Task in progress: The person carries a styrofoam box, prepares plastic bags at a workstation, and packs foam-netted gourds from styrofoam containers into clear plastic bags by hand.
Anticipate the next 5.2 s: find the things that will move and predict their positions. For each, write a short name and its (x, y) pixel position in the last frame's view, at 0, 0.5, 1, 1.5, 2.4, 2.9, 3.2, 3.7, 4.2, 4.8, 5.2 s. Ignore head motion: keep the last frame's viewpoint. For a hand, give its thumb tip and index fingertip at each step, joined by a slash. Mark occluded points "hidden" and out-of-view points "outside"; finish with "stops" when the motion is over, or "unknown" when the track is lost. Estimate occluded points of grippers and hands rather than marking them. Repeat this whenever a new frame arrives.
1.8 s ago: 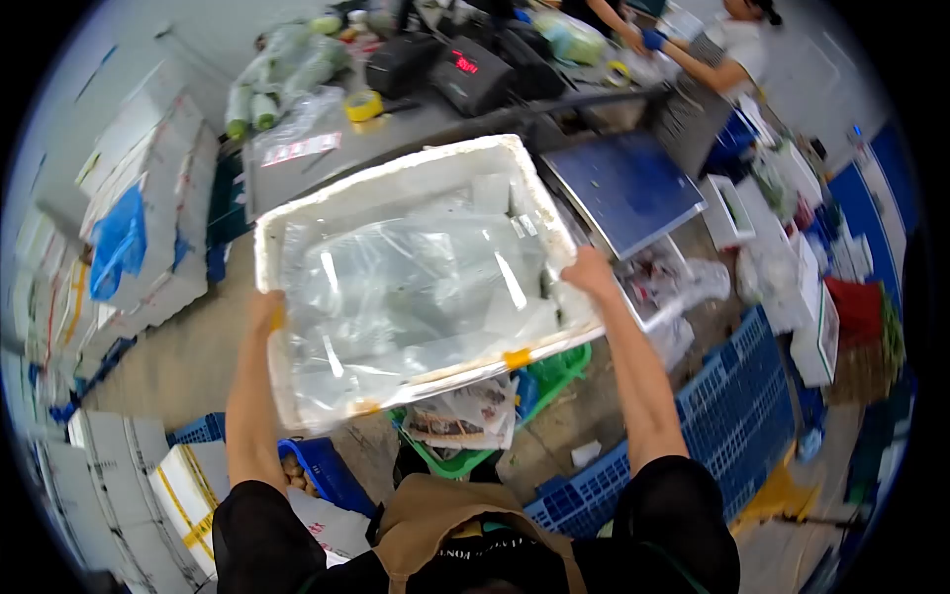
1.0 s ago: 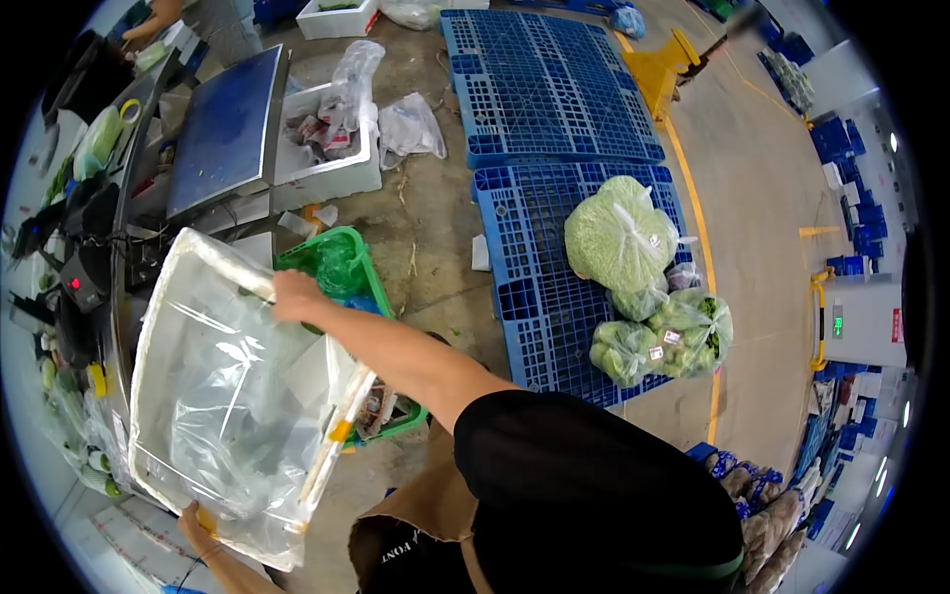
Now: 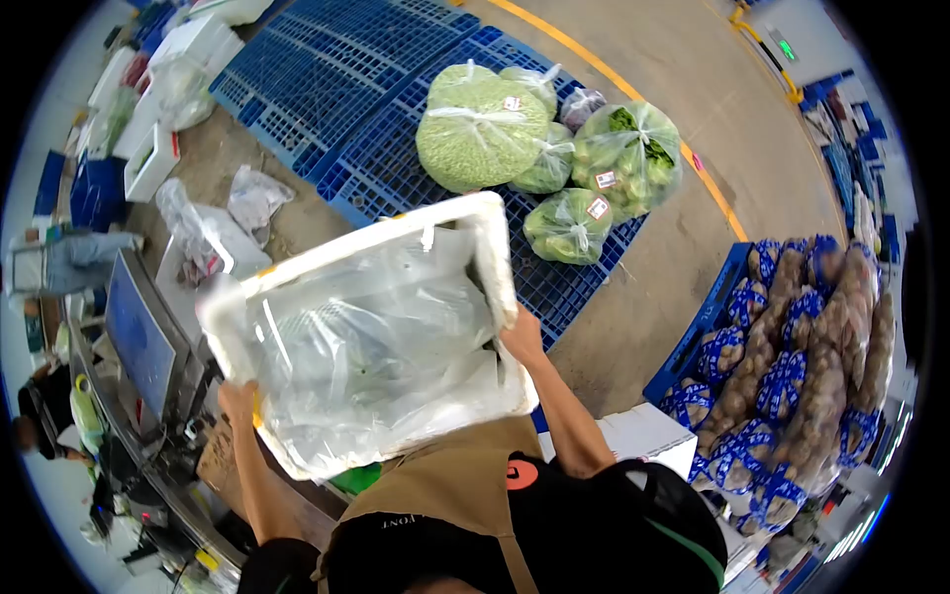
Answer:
white styrofoam box with plastic liner and yellow tape: (371, 339) (497, 307) (513, 279) (500, 275) (507, 248) (501, 245) (482, 237) (383, 411) stops
small tied bag of green vegetables with label: (567, 226) (567, 226) (567, 226) (565, 222) (592, 140) (572, 132) (552, 141) stops
left hand: (252, 385)/(241, 384) (407, 244)/(408, 233) (431, 236)/(425, 227) (432, 232)/(426, 225) (454, 211)/(450, 204) (456, 212)/(450, 204) (455, 211)/(447, 204) (373, 349)/(372, 350) (414, 501)/(418, 497) (413, 534)/(415, 530) (398, 564)/(400, 561)
right hand: (504, 324)/(509, 302) (562, 378)/(572, 370) (599, 303)/(602, 304) (568, 227)/(570, 230) (608, 122)/(609, 122) (594, 117)/(598, 112) (556, 209)/(554, 199) (527, 416)/(526, 411) (523, 388)/(521, 385) (409, 437)/(409, 431) (419, 482)/(425, 481)

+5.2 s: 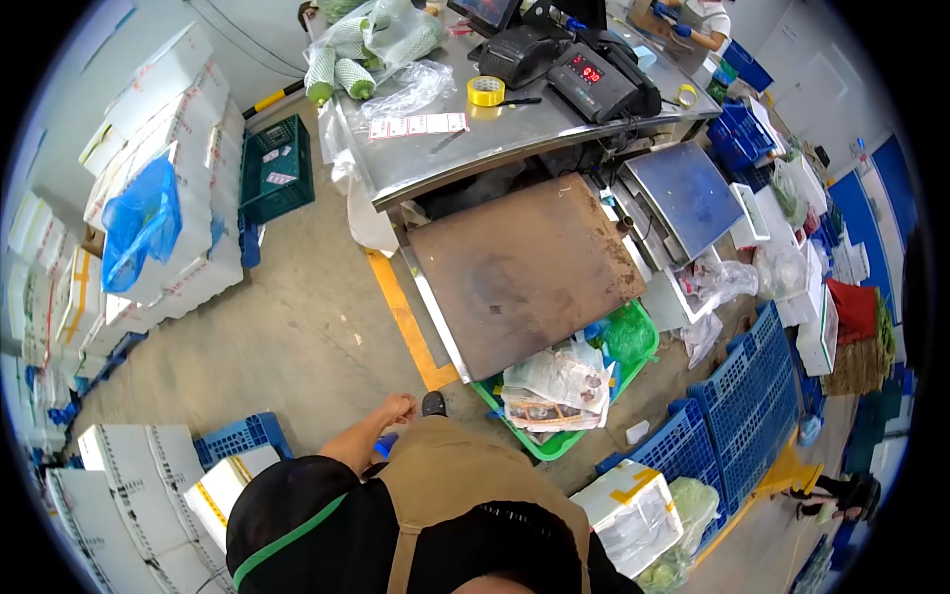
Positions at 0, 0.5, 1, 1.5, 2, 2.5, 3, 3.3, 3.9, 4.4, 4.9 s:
left hand: (414, 402)/(417, 405) (391, 407)/(393, 410) (384, 389)/(386, 389) (378, 284)/(380, 288) (374, 101)/(369, 86) (385, 94)/(386, 88) stops
right hand: (546, 485)/(543, 489) (527, 437)/(523, 444) (537, 434)/(536, 440) (502, 408)/(497, 410) (490, 259)/(486, 278) (516, 118)/(523, 114) (538, 105)/(550, 91) (545, 109)/(559, 95) (567, 105)/(587, 94) (569, 107)/(588, 95) (481, 107)/(486, 100)

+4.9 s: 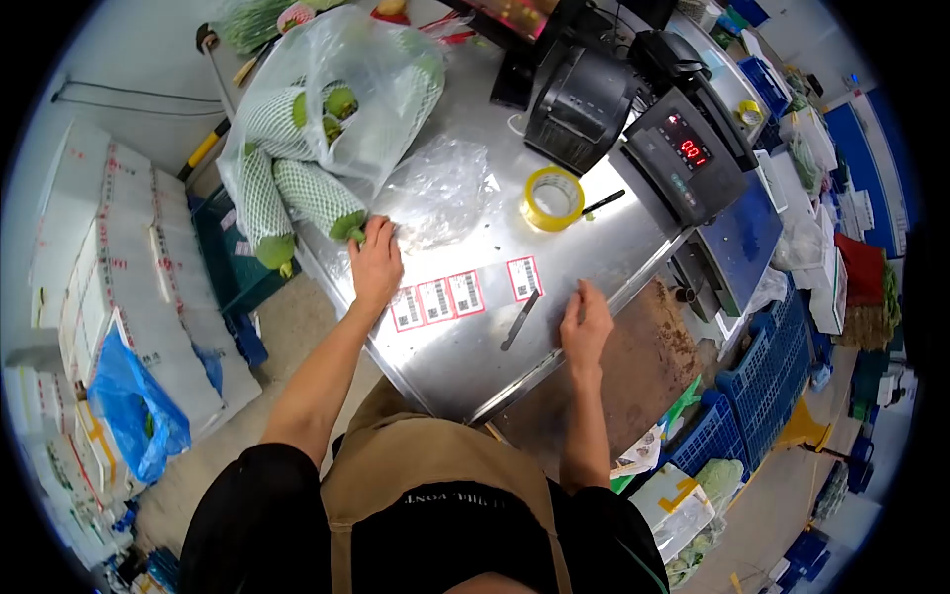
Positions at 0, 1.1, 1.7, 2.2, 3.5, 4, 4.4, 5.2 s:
clear plastic bag of foam-netted gourds: (327, 131) (319, 124) (293, 121) (274, 71) hidden (707, 571) (664, 495) (650, 494)
left hand: (393, 243)/(391, 225) (272, 259)/(236, 245) (229, 204)/(222, 199) (126, 76)/(123, 91) unknown
right hand: (577, 295)/(582, 280) (449, 300)/(478, 278) (324, 126)/(326, 106) outside unknown

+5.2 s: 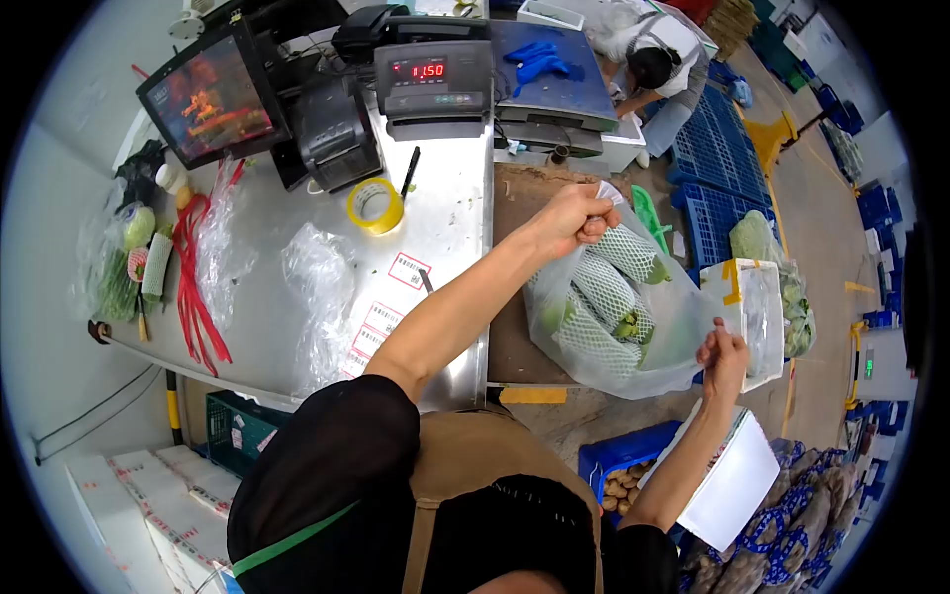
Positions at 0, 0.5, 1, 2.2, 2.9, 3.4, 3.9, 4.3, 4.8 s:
clear plastic bag of foam-netted gourds: (616, 304) (643, 309) (660, 299) (649, 313) (650, 311) (650, 312) (634, 331) (660, 325) (654, 308)
green gourd in white foam net: (626, 252) (621, 249) (629, 243) (687, 278) (663, 333) (654, 329) (658, 327) (682, 337) (683, 319)
green gourd in white foam net: (594, 345) (594, 345) (594, 345) (594, 345) (594, 345) (594, 345) (594, 345) (652, 363) (650, 323)
left hand: (608, 202)/(612, 202) (607, 215)/(610, 221) (606, 197)/(615, 196) (614, 210)/(619, 213) (621, 220)/(627, 222) (633, 234)/(634, 238) (622, 266)/(626, 255) (643, 201)/(625, 209) (644, 207)/(632, 207)
right hand: (716, 326)/(713, 323) (600, 262)/(619, 234) (620, 264)/(650, 229) (664, 305)/(695, 267) (675, 308)/(662, 306) (652, 310)/(661, 301) (674, 344)/(699, 340) (757, 358)/(748, 362) (749, 332)/(734, 327)

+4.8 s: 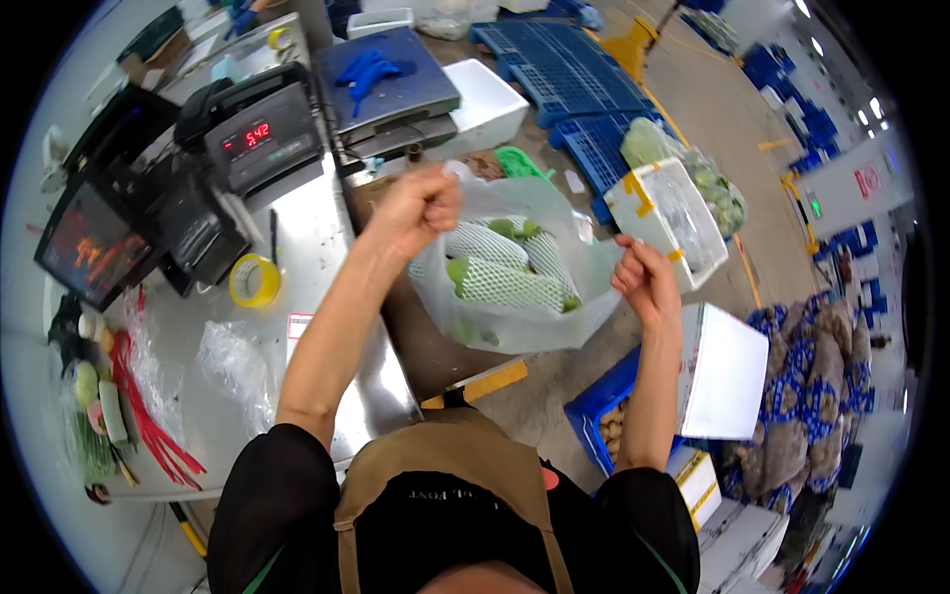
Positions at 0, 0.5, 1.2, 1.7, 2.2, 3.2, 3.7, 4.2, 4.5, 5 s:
clear plastic bag of foam-netted gourds: (512, 267) (503, 288) (512, 281) (526, 277) (521, 270) (504, 274) (501, 274) (514, 283) stops
green gourd in white foam net: (549, 263) (501, 286) (525, 287) (550, 277) (550, 277) hidden hidden hidden hidden hidden
green gourd in white foam net: (508, 285) (464, 333) (474, 333) (493, 286) (492, 216) hidden hidden hidden hidden hidden
left hand: (453, 177)/(439, 183) (448, 238)/(450, 217) (416, 193)/(418, 206) (424, 182)/(432, 182) (432, 199)/(448, 176) (437, 233)/(431, 188) (430, 270)/(382, 222) (496, 425)/(498, 385) (497, 460)/(504, 445) (581, 517)/(580, 508)
right hand: (638, 241)/(620, 243) (599, 289)/(577, 288) (648, 267)/(633, 267) (503, 319)/(519, 269) (496, 234)/(499, 194) (474, 230)/(484, 214) (497, 305)/(499, 286) (479, 444)/(475, 432) (468, 483)/(474, 477) (567, 530)/(573, 526)

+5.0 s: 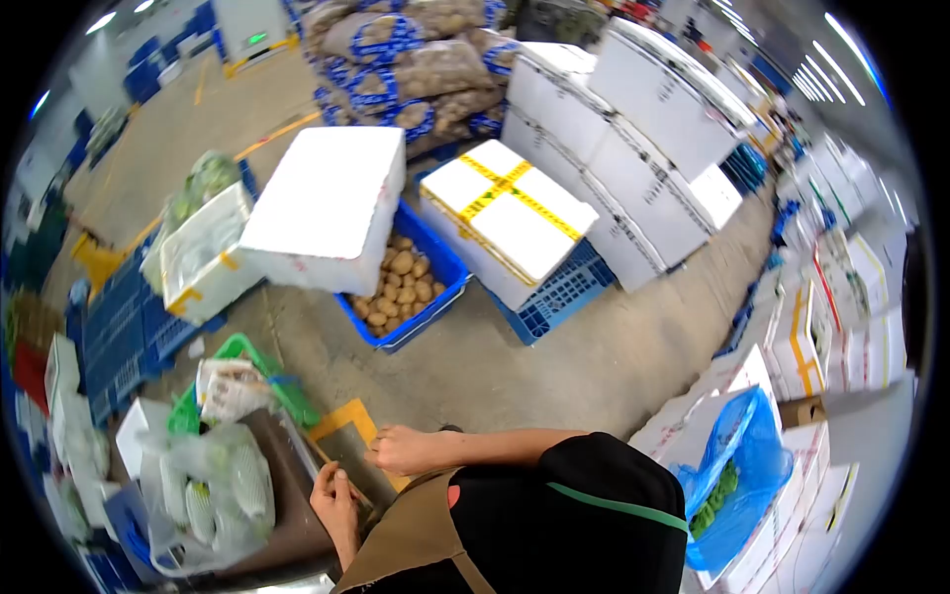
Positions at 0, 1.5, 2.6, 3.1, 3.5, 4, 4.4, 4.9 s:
green gourd in white foam net: hidden hidden (812, 348) (812, 348) (815, 343) (848, 352) (831, 343) (787, 303)
green gourd in white foam net: hidden hidden (810, 339) (810, 339) (810, 339) (810, 342) (814, 340) (852, 311)
left hand: (341, 473)/(339, 467) (738, 313)/(735, 313) (805, 280)/(803, 283) (814, 278)/(812, 279) (825, 298)/(824, 300) (810, 335)/(809, 346) (815, 335)/(817, 346) (852, 310)/(849, 315)
right hand: (385, 465)/(381, 458) (737, 342)/(738, 337) (821, 324)/(826, 324) (818, 340)/(823, 342) (815, 343)/(820, 349) (850, 348)/(849, 358) (835, 345)/(834, 352) (785, 295)/(791, 312)

